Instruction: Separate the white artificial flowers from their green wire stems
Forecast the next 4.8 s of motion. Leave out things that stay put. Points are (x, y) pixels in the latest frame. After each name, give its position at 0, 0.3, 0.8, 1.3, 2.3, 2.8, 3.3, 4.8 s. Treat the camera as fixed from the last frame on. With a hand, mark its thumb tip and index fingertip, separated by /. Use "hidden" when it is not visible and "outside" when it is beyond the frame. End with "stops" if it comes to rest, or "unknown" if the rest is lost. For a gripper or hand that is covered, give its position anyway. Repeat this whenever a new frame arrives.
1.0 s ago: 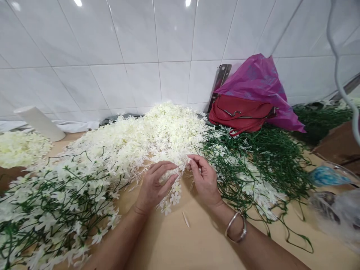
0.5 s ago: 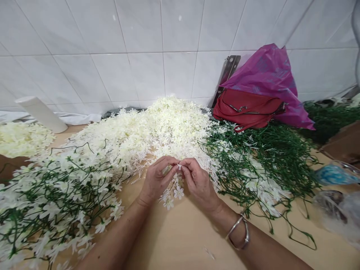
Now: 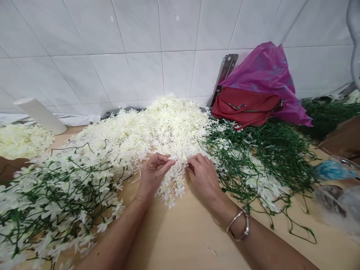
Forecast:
small white artificial flower: hidden (169, 156) (168, 157) (180, 158) (178, 162) (183, 164) (184, 161) (186, 161)
left hand: (175, 160)/(168, 162) (172, 158)/(168, 152) (167, 154)/(167, 151) (175, 163)/(178, 162) (175, 161)/(177, 159) (181, 164)/(184, 163) (182, 163)/(184, 162) (166, 154)/(168, 152)
right hand: (188, 166)/(187, 166) (185, 162)/(187, 167) (186, 161)/(184, 165) (187, 161)/(184, 166) (180, 165)/(181, 167) (182, 164)/(185, 167) (183, 162)/(185, 155) (185, 161)/(187, 165)

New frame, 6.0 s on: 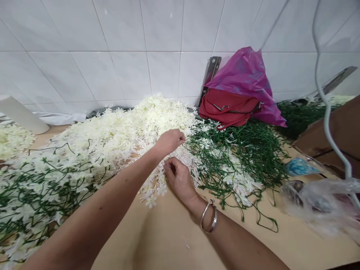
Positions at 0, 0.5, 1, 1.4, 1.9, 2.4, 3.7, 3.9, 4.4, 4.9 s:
green wire stem: (187, 140) (146, 153) (112, 186) (126, 205) (133, 216) (144, 199) (141, 218) (141, 220) (145, 221) (145, 222)
small white artificial flower: hidden (164, 166) outside (156, 166) (149, 226) (165, 175) (157, 190) (157, 191) (156, 189) (155, 193)
left hand: (182, 140)/(184, 142) (140, 168)/(141, 163) (135, 183)/(128, 163) (132, 188)/(136, 189) (146, 191)/(140, 182) (139, 193)/(150, 183) (150, 191)/(152, 190) (151, 192)/(153, 193) (152, 194)/(153, 196) (152, 194)/(152, 198)
right hand: (166, 165)/(165, 170) (163, 162)/(165, 163) outside/(158, 268) (155, 166)/(160, 163) (146, 225)/(150, 221) (164, 175)/(170, 173) (155, 187)/(159, 187) (155, 189)/(158, 188) (154, 188)/(159, 186) (153, 191)/(157, 191)

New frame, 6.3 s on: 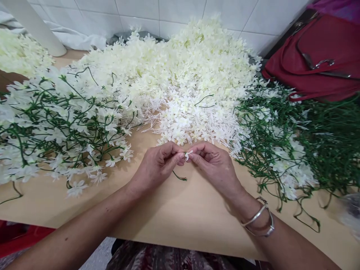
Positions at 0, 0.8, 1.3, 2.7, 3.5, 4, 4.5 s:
green wire stem: (175, 173) (176, 181) (172, 178) stops
left hand: (184, 154)/(184, 160) (184, 154)/(184, 157) (179, 147)/(183, 145) (185, 145)/(183, 142) (186, 148)/(187, 147) (184, 147)/(188, 146) (185, 149)/(191, 151)
right hand: (187, 154)/(189, 155) (203, 140)/(196, 138) (193, 143)/(191, 142) (191, 150)/(192, 151) (190, 150)/(189, 139) (191, 150)/(189, 143) (193, 150)/(193, 139)

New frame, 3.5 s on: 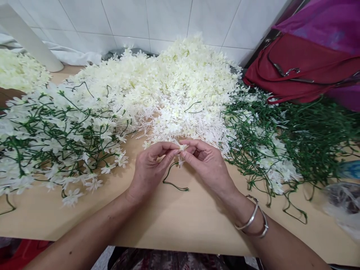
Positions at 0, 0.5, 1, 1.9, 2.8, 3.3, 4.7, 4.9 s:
green wire stem: (165, 181) (165, 181) (165, 181) (170, 184) (169, 177) (173, 176) stops
small white artificial flower: (181, 162) (180, 162) (180, 162) (182, 163) (189, 187) (191, 180) stops
small white artificial flower: (182, 148) (181, 149) (183, 148) (189, 146) (200, 144) (187, 157) (186, 156) (187, 159)
left hand: (177, 151)/(178, 150) (176, 151)/(178, 149) (176, 152)/(181, 154) (179, 157)/(182, 157) (179, 154)/(179, 156) (182, 157)/(182, 158) (180, 158)/(180, 158) (179, 156)/(180, 158)
right hand: (180, 153)/(179, 143) (181, 153)/(180, 146) (183, 152)/(183, 143) (189, 145)/(192, 146) (199, 145)/(200, 142) (187, 156)/(187, 156) (187, 152)/(184, 145) (187, 153)/(182, 148)

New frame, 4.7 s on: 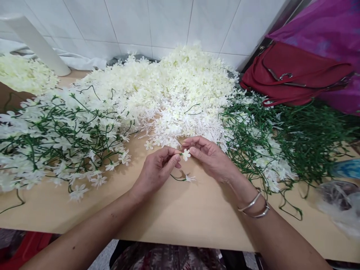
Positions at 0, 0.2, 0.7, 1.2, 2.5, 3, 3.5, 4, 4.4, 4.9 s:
right hand: (186, 150)/(184, 144) (186, 151)/(182, 147) (191, 162)/(186, 153) (185, 158)/(184, 158) (185, 155)/(186, 157) (186, 154)/(189, 156) (186, 155)/(190, 157) (181, 154)/(185, 156) (182, 153)/(183, 150) (184, 154)/(184, 147)

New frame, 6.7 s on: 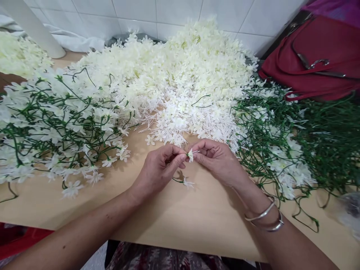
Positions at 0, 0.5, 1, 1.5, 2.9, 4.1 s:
green wire stem: (174, 178) (175, 178) (128, 139) hidden hidden hidden
small white artificial flower: hidden hidden hidden hidden (180, 137) (185, 142)
left hand: (185, 155)/(185, 158) (185, 157)/(185, 160) (143, 128)/(161, 117) (127, 123)/(143, 145) (182, 139)/(182, 134) (189, 148)/(188, 149)
right hand: (188, 154)/(191, 154) (187, 156)/(190, 156) (193, 147)/(191, 144) (186, 150)/(181, 150) (229, 130)/(226, 131) (230, 123)/(236, 126)

